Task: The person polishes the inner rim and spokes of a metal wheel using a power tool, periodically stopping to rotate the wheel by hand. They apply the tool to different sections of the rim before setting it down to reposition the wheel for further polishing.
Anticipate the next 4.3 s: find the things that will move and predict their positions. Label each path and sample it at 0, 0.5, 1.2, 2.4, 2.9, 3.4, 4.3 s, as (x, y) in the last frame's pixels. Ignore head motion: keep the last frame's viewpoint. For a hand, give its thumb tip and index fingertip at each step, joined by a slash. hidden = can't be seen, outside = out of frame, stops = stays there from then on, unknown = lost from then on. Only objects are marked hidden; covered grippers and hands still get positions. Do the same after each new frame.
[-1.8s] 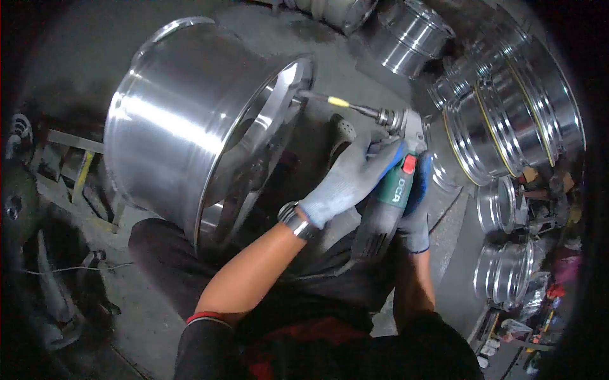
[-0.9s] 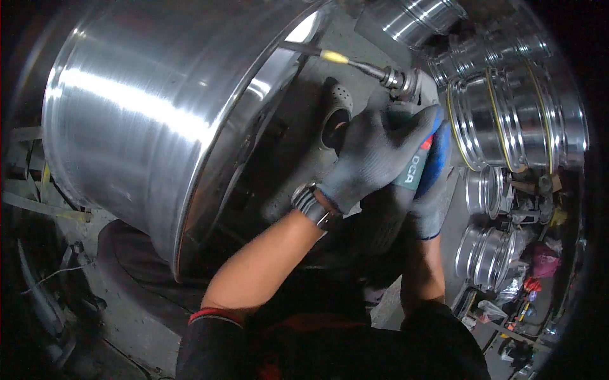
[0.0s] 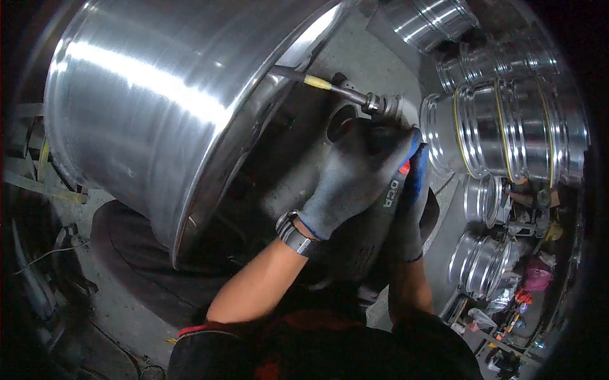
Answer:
green and grey angle grinder with polishing bit: (383, 180) (396, 172) (376, 185) (353, 202) (351, 200) (352, 202) (383, 178)
left hand: (410, 145)/(408, 133) (421, 133)/(422, 119) (386, 152)/(407, 133) (393, 162)/(367, 154) (395, 156)/(376, 145) (388, 158)/(365, 145) (420, 144)/(416, 116)
right hand: (424, 146)/(393, 124) (442, 137)/(414, 114) (419, 148)/(387, 125) (398, 171)/(363, 149) (399, 167)/(367, 145) (401, 173)/(369, 150) (429, 147)/(402, 120)

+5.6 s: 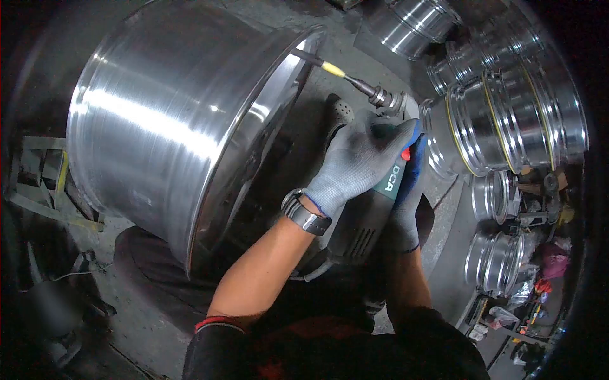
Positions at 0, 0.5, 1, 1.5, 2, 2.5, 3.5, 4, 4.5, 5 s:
green and grey angle grinder with polishing bit: (384, 170) (350, 206) (384, 165) (359, 189) (383, 169) (379, 181) (377, 185) (370, 188) (378, 180) (362, 198)
left hand: (412, 134)/(399, 123) (374, 166)/(344, 165) (409, 123)/(372, 121) (383, 155)/(348, 148) (405, 127)/(373, 121) (401, 142)/(385, 130) (396, 144)/(380, 134) (392, 147)/(378, 136) (402, 141)/(390, 129) (384, 157)/(368, 145)
right hand: (420, 136)/(391, 121) (388, 170)/(361, 156) (416, 133)/(392, 117) (384, 163)/(365, 148) (417, 136)/(388, 121) (411, 147)/(388, 133) (411, 148)/(384, 135) (402, 154)/(381, 139) (411, 145)/(384, 132) (397, 161)/(375, 146)

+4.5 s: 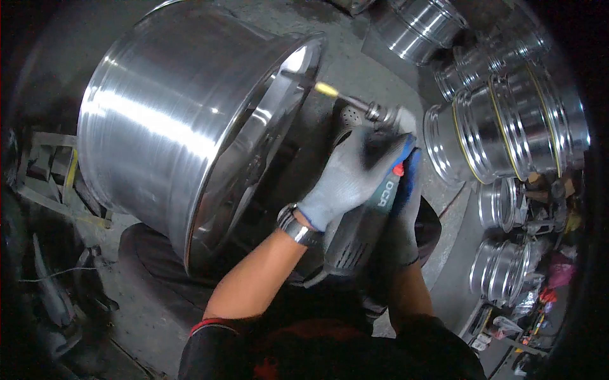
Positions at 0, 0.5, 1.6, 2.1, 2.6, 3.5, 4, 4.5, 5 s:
green and grey angle grinder with polishing bit: (378, 186) (362, 204) (383, 176) (378, 179) (380, 178) (371, 183) (368, 186) (344, 215) (352, 203)
left hand: (401, 146)/(390, 135) (383, 163)/(368, 151) (406, 133)/(396, 125) (398, 135)/(387, 125) (398, 135)/(384, 127) (400, 140)/(383, 135) (397, 146)/(379, 139) (366, 172)/(347, 168) (380, 161)/(368, 151)
right hand: (412, 151)/(386, 138) (398, 168)/(377, 152) (419, 137)/(395, 123) (415, 137)/(396, 123) (415, 141)/(392, 127) (411, 150)/(389, 133) (404, 155)/(383, 138) (377, 183)/(360, 166) (394, 170)/(370, 151)

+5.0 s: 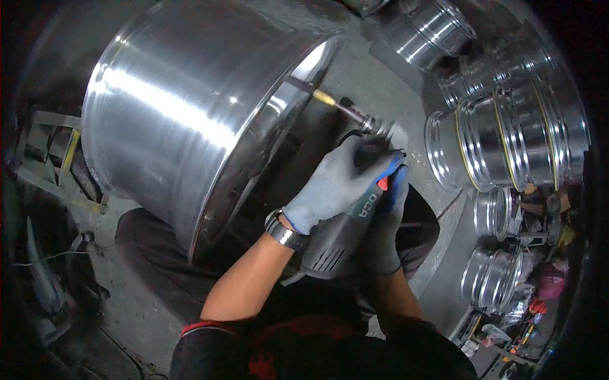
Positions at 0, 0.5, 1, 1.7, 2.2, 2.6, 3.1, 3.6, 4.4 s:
green and grey angle grinder with polishing bit: (359, 199) (351, 209) (352, 206) (376, 184) (354, 208) (385, 179) (361, 204) (376, 185) (381, 177)
left hand: (390, 158)/(377, 149) (373, 167)/(348, 165) (379, 165)/(359, 159) (408, 145)/(401, 140) (378, 166)/(354, 161) (417, 141)/(404, 133) (387, 164)/(362, 160) (407, 147)/(398, 138) (407, 133)/(402, 127)
right hand: (401, 169)/(378, 150) (388, 174)/(364, 156) (392, 176)/(368, 158) (415, 156)/(394, 136) (391, 176)/(368, 158) (423, 149)/(399, 132) (398, 173)/(374, 155) (418, 157)/(393, 138) (420, 144)/(398, 127)

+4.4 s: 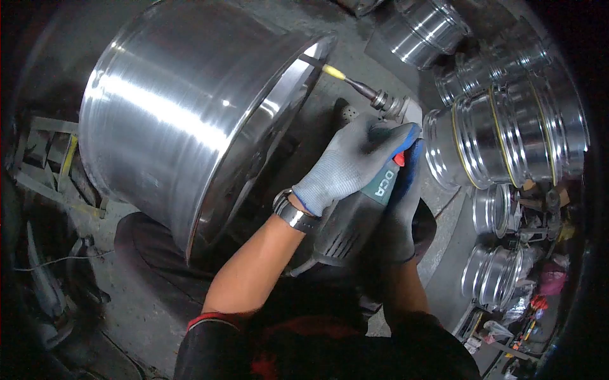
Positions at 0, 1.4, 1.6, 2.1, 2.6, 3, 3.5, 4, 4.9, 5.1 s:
green and grey angle grinder with polishing bit: (376, 177) (380, 179) (367, 191) (356, 202) (346, 208) (343, 212) (343, 212) (341, 212) (356, 196) (361, 191)
left hand: (400, 132)/(395, 126) (415, 139)/(402, 134) (395, 155)/(382, 142) (378, 163)/(355, 159) (372, 167)/(355, 162) (365, 170)/(338, 168) (368, 173)/(338, 171) (364, 171)/(337, 170) (384, 154)/(366, 151) (389, 151)/(369, 144)
right hand: (414, 143)/(392, 127) (419, 146)/(394, 131) (406, 159)/(385, 142) (393, 169)/(368, 151) (384, 180)/(365, 162) (382, 183)/(355, 165) (381, 189)/(357, 168) (375, 183)/(352, 167) (397, 167)/(376, 149) (396, 160)/(374, 143)

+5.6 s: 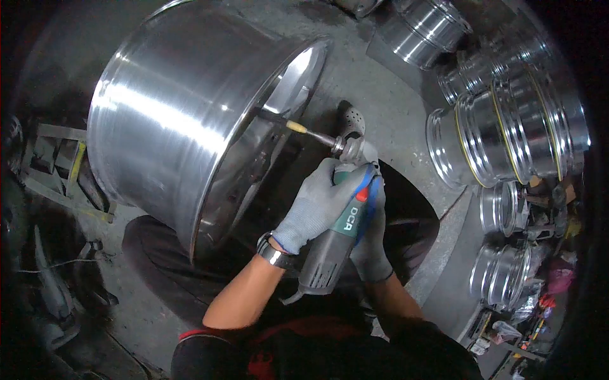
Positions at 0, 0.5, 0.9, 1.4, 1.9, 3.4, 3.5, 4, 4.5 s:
green and grey angle grinder with polishing bit: (344, 212) (352, 201) (343, 217) (380, 168) (370, 180) (389, 172) (391, 170) (375, 187) (350, 206)
left hand: (365, 172)/(342, 169) (380, 158)/(364, 158) (361, 176)/(335, 178) (404, 128)/(371, 129) (391, 144)/(364, 138) (407, 132)/(388, 127) (408, 130)/(391, 124) (391, 146)/(373, 140) (372, 164)/(345, 163)
right hand: (378, 186)/(355, 169) (390, 171)/(370, 156) (375, 194)/(354, 174) (409, 138)/(386, 125) (397, 149)/(373, 138) (417, 134)/(393, 123) (420, 133)/(392, 123) (401, 151)/(377, 141) (382, 179)/(360, 165)

